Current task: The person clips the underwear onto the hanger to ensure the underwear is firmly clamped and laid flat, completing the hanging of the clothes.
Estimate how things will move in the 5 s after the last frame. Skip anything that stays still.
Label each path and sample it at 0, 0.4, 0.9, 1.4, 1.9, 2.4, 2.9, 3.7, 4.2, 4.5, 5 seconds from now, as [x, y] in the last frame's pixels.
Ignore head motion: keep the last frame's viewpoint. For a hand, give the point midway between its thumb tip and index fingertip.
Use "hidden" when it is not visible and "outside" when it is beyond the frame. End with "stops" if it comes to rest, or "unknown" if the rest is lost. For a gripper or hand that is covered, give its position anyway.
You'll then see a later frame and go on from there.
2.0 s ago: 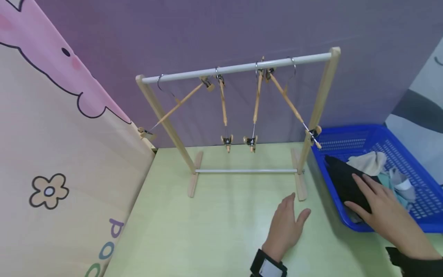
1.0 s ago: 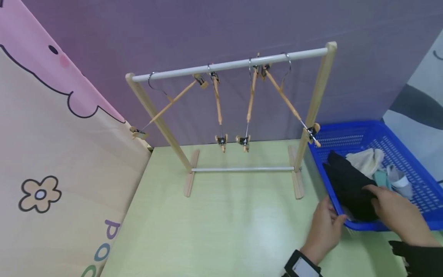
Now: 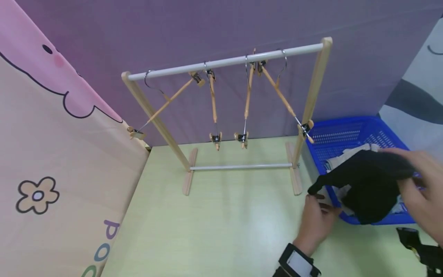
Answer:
black boxer briefs: [368, 182] [328, 195] [314, 198] [292, 205] [288, 202] [278, 237] [268, 219] stops
left hand: [329, 195] [302, 182] [290, 189] [269, 188] [252, 197] [226, 205] [234, 190] [195, 168] [175, 140] stops
right hand: [388, 155] [335, 184] [323, 198] [315, 189] [324, 192] [330, 208] [296, 190] [282, 221] [282, 221] [282, 215] [304, 144]

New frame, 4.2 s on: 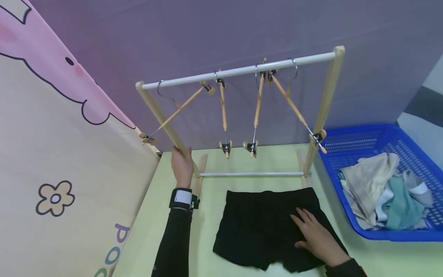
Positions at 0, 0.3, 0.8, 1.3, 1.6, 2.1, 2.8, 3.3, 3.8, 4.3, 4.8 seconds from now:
wooden clip hanger: [291, 103] [291, 103] [291, 103] [291, 103] [291, 101] [300, 96] [315, 150] [291, 173] [279, 185] [282, 193] [266, 186]
left hand: [185, 146] [185, 149] [186, 149] [186, 149] [186, 149] [186, 149] [186, 149] [187, 151] [224, 173] [284, 186] [306, 184]
right hand: [293, 231] [293, 225] [315, 153] [308, 131] [314, 130] [336, 122] [349, 170] [327, 188] [312, 194] [302, 193] [300, 186]

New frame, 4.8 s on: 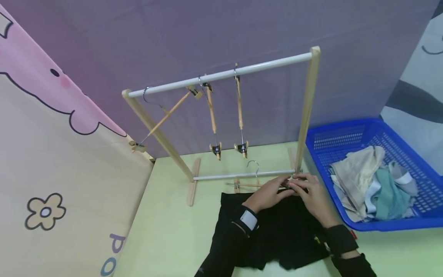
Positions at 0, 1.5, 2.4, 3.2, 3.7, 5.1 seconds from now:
black boxer briefs: [273, 228] [274, 226] [275, 225] [272, 225] [264, 226] [264, 224]
left hand: [296, 182] [294, 176] [293, 173] [251, 172] [232, 192] [229, 196]
right hand: [291, 184] [300, 190] [298, 181] [306, 184] [278, 180] [229, 192]

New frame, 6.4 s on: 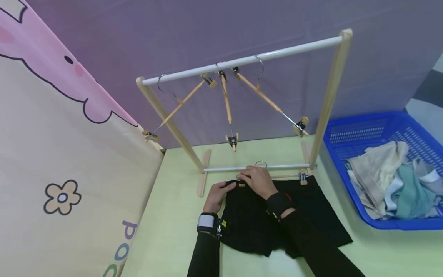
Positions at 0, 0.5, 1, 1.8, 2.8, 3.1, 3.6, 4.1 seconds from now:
black boxer briefs: [267, 219] [266, 217] [274, 216] [274, 217] [273, 217] [274, 217] [295, 207] [326, 166]
wooden clip hanger: [276, 177] [275, 177] [269, 177] [270, 179] [269, 178] [270, 177] [293, 169] [321, 131]
left hand: [238, 183] [237, 183] [237, 184] [194, 155] [193, 143] stops
right hand: [239, 175] [242, 175] [296, 172] [301, 178] [299, 179] [300, 174] [326, 171] [361, 155]

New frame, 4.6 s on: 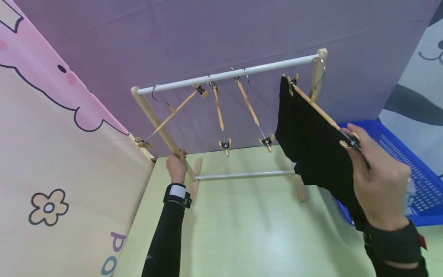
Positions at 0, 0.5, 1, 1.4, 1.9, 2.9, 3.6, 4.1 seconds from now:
black boxer briefs: [313, 146] [305, 137] [305, 138] [311, 136] stops
wooden clip hanger: [314, 105] [305, 96] [298, 103] [299, 99] stops
left hand: [184, 151] [185, 151] [185, 151] [185, 151] [203, 184] [330, 208] [348, 208] [348, 208]
right hand: [346, 136] [329, 118] [327, 130] [332, 150] [358, 172] [381, 171] [361, 177] [361, 173]

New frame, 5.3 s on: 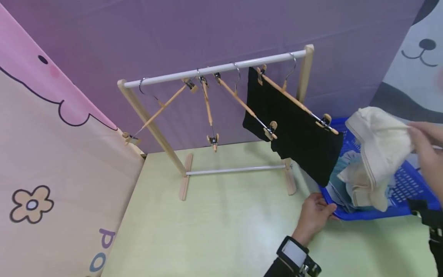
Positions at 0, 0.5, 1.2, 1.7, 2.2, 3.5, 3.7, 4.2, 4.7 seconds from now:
cream boxer briefs: [377, 154] [343, 194] [316, 208] [289, 237] [283, 237] [253, 222] [250, 220] stops
left hand: [333, 200] [325, 196] [308, 204] [289, 225] [273, 231] [231, 207] [232, 216] [189, 171] [171, 148]
right hand: [409, 124] [365, 182] [326, 199] [290, 207] [289, 207] [273, 201] [273, 213] unknown

